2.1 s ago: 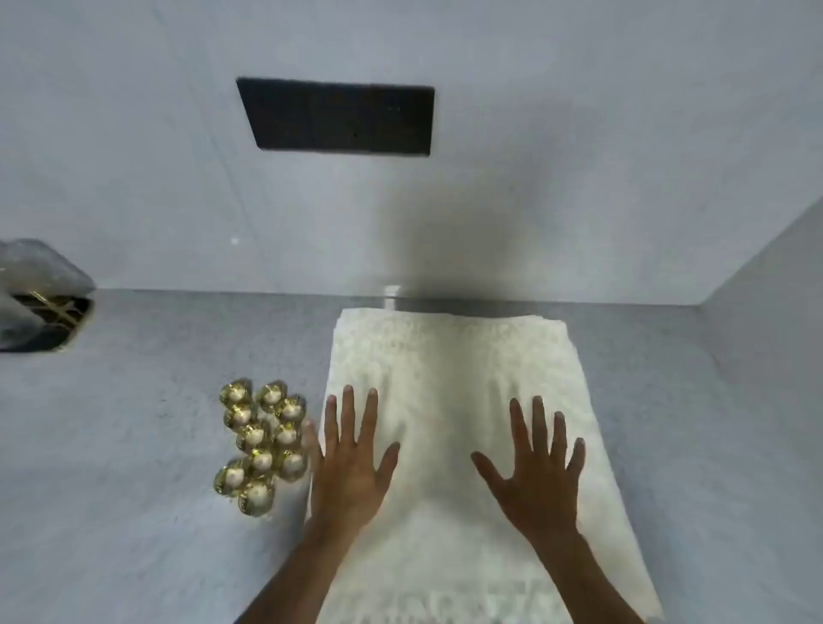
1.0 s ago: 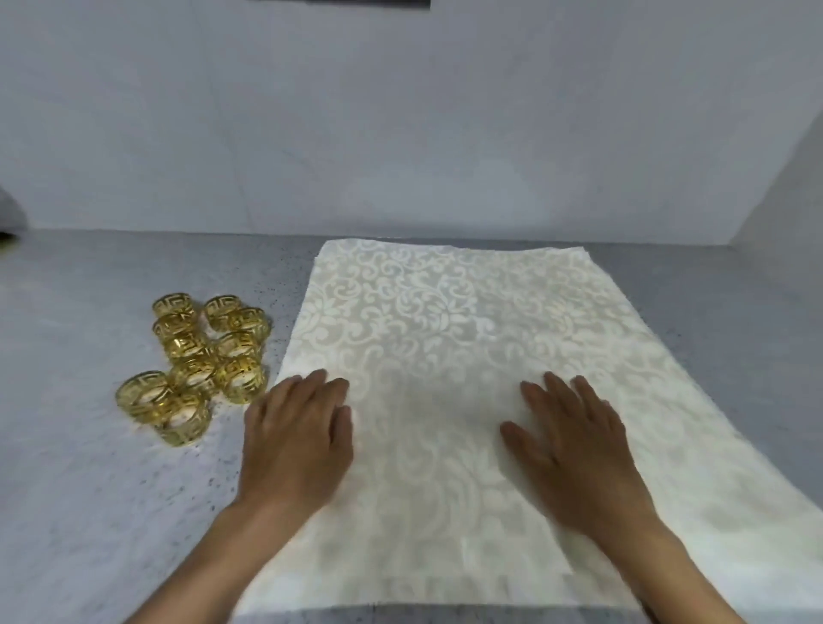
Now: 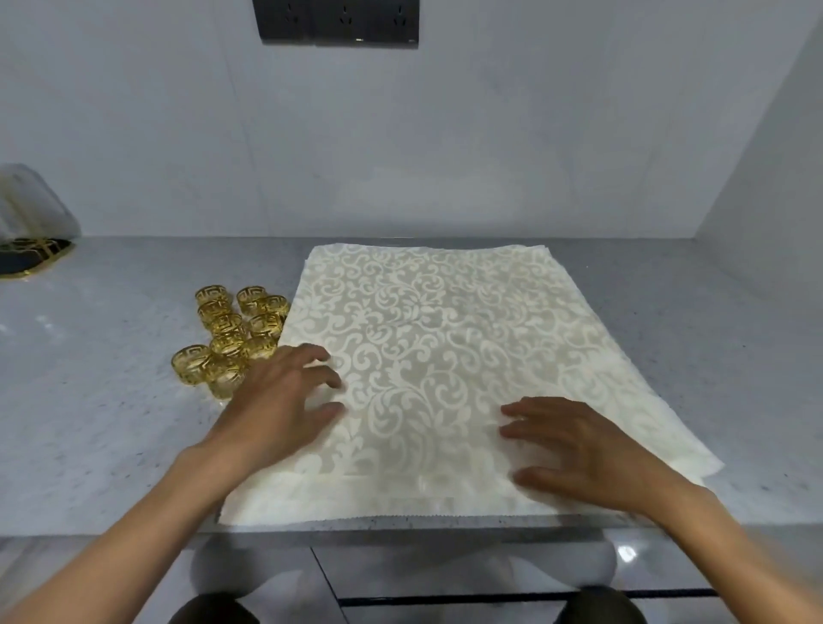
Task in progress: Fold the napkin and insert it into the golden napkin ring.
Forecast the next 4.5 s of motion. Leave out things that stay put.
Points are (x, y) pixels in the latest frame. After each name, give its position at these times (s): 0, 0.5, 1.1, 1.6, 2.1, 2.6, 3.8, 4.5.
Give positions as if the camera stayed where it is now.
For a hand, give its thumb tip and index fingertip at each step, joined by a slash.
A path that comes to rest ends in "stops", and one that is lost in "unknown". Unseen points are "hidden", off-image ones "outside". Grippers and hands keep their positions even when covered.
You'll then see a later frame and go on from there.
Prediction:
cream patterned cloth napkin: (444, 360) (442, 344) (455, 400) (452, 359) (449, 351) (445, 389) (446, 382) (450, 381)
left hand: (353, 425)/(354, 399) (345, 437)/(347, 432) (294, 448)/(292, 455) (327, 304)/(330, 294) (369, 400)/(369, 409) (354, 410)/(359, 415) (320, 307)/(319, 311) (377, 425)/(367, 379)
right hand: (513, 476)/(496, 430) (597, 441)/(573, 424) (657, 431)/(645, 433) (580, 324)/(577, 320) (539, 399)/(524, 392) (548, 397)/(532, 397) (563, 312)/(567, 304) (624, 420)/(640, 394)

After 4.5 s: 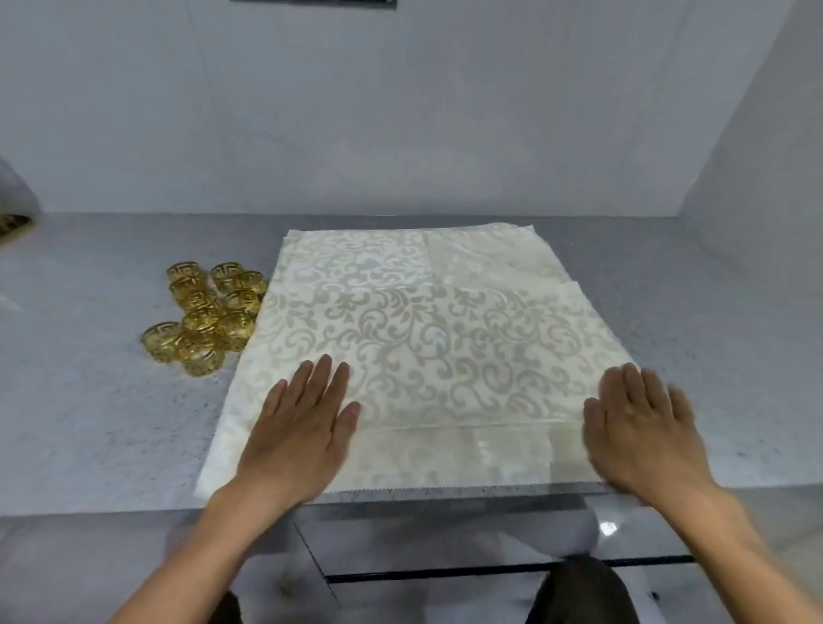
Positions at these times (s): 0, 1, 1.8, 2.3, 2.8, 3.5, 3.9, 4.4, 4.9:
cream patterned cloth napkin: (431, 354) (444, 353) (448, 342) (437, 363) (434, 359) (449, 355) (449, 355) (448, 361) (459, 354)
left hand: (355, 399)/(345, 354) (307, 306)/(317, 291) (416, 395)/(418, 367) (258, 440)/(262, 420) (229, 450)/(235, 443) (370, 380)/(375, 338) (391, 407)/(378, 331) (395, 407)/(387, 332) (402, 388)/(392, 347)
right hand: (604, 389)/(619, 364) (380, 397)/(359, 357) (427, 358)/(419, 341) (433, 360)/(415, 363) (434, 371)/(419, 371) (402, 382)/(402, 382) (397, 323)/(412, 292) (550, 308)/(538, 286) (548, 307)/(558, 311)

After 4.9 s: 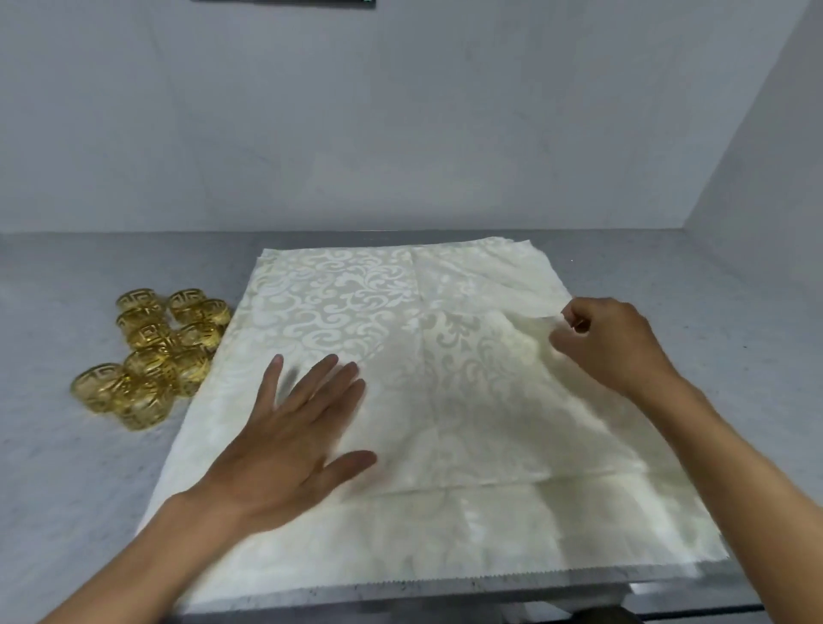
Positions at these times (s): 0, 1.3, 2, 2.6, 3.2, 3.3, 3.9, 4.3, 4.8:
cream patterned cloth napkin: (444, 405) (421, 427) (452, 470) (442, 470) (445, 462) (453, 462) (464, 436) (473, 432) (491, 433)
left hand: (374, 448)/(366, 391) (406, 509)/(429, 499) (519, 541)/(497, 538) (386, 471)/(404, 459) (332, 479)/(348, 482) (353, 444)/(336, 465) (367, 404)/(355, 411) (384, 387)/(396, 353) (446, 423)/(449, 410)
right hand: (548, 340)/(560, 345) (432, 350)/(449, 319) (511, 453)/(505, 479) (466, 487)/(466, 470) (480, 497)/(483, 513) (467, 492)/(495, 528) (464, 479)/(485, 487) (467, 476)/(486, 491) (467, 477)/(490, 493)

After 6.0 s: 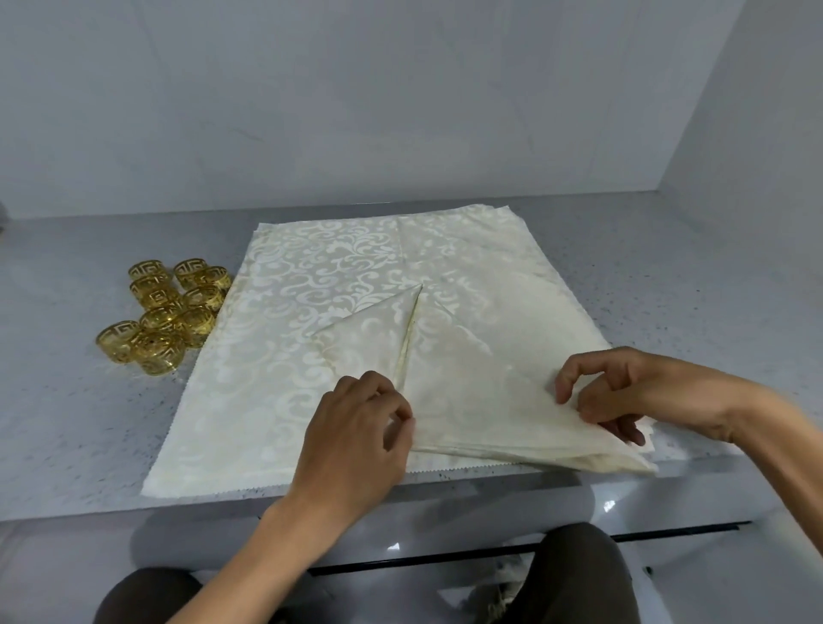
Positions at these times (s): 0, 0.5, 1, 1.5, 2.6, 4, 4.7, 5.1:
cream patterned cloth napkin: (431, 380) (435, 376) (431, 379) (424, 345) (406, 358) (422, 390) (423, 370) (428, 356)
left hand: (409, 421)/(407, 428) (402, 429)/(402, 434) (402, 424)/(400, 431) (400, 415)/(395, 439) (342, 323)/(353, 339) (411, 355)/(413, 320) (383, 434)/(399, 407) (391, 364)/(373, 374)
right hand: (582, 419)/(558, 414) (618, 429)/(577, 423) (607, 462)/(538, 443) (485, 299)/(496, 321) (460, 347)/(458, 342) (428, 352)/(449, 314) (454, 376)/(454, 383) (460, 368)/(458, 384)

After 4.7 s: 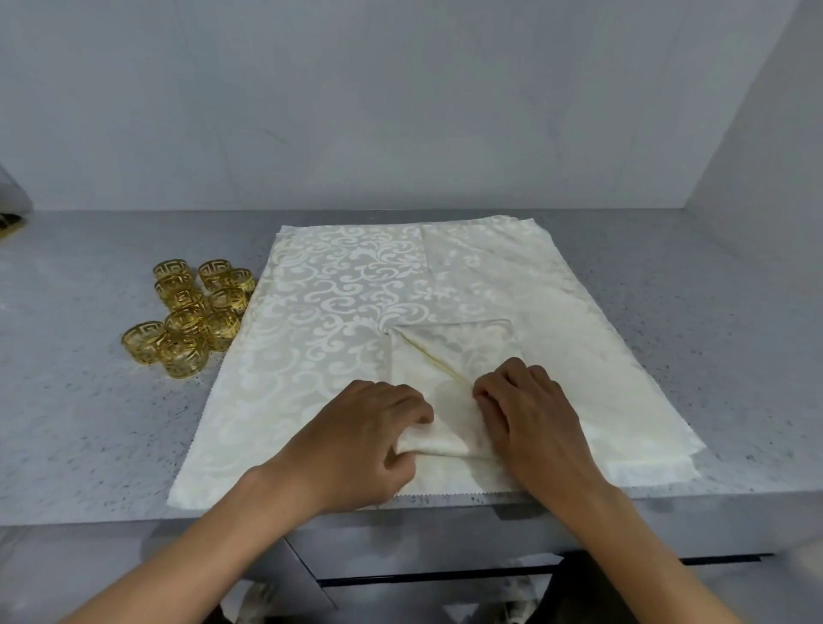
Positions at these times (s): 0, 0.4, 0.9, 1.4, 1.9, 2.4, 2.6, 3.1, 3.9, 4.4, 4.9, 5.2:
cream patterned cloth napkin: (453, 386) (459, 373) (459, 373) (448, 399) (447, 425) (433, 419) (438, 419) (440, 418) (434, 423) (448, 421) (431, 422) (429, 414)
left hand: (414, 453)/(430, 425) (421, 379)/(404, 390) (426, 383)/(434, 374) (421, 380)/(419, 398) (438, 430)/(421, 391) (431, 405)/(414, 424) (437, 436)/(429, 412) (436, 433)/(447, 427) (422, 410)/(443, 403) (427, 407)/(435, 403) (404, 422)/(416, 409) (395, 452)/(411, 409)
right hand: (487, 395)/(485, 401) (495, 388)/(491, 404) (502, 428)/(499, 423) (364, 468)/(365, 470) (524, 470)/(491, 460) (457, 401)/(446, 385) (452, 394)/(450, 378) (454, 381)/(464, 368) (409, 551)/(412, 528) (496, 423)/(488, 426) (471, 444)/(464, 419) (479, 432)/(469, 420)

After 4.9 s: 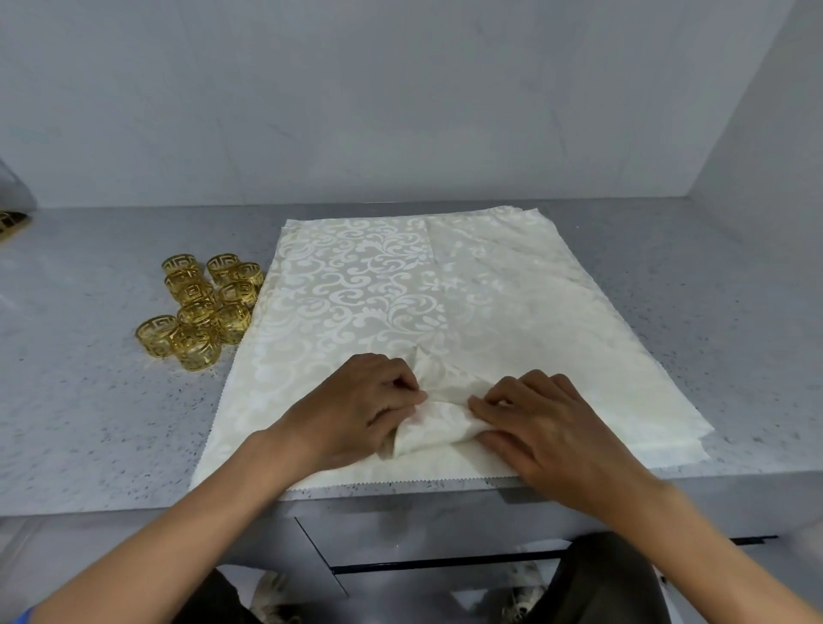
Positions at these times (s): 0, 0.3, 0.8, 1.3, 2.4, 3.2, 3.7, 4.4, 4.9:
cream patterned cloth napkin: (444, 409) (441, 402) (460, 390) (402, 393) (435, 395) (438, 392) (436, 365) (443, 373) (437, 370)
left hand: (418, 408)/(428, 396) (409, 439)/(424, 396) (429, 410)/(415, 405) (414, 383)/(411, 379) (433, 406)/(433, 343) (418, 399)/(422, 385) (400, 351)/(395, 336) (401, 358)/(412, 361) (423, 371)/(422, 350)
right hand: (484, 430)/(475, 406) (492, 417)/(481, 407) (526, 408)/(498, 384) (445, 371)/(436, 332) (459, 400)/(449, 367) (490, 389)/(465, 383) (490, 356)/(492, 355) (499, 381)/(492, 380) (432, 397)/(429, 343)

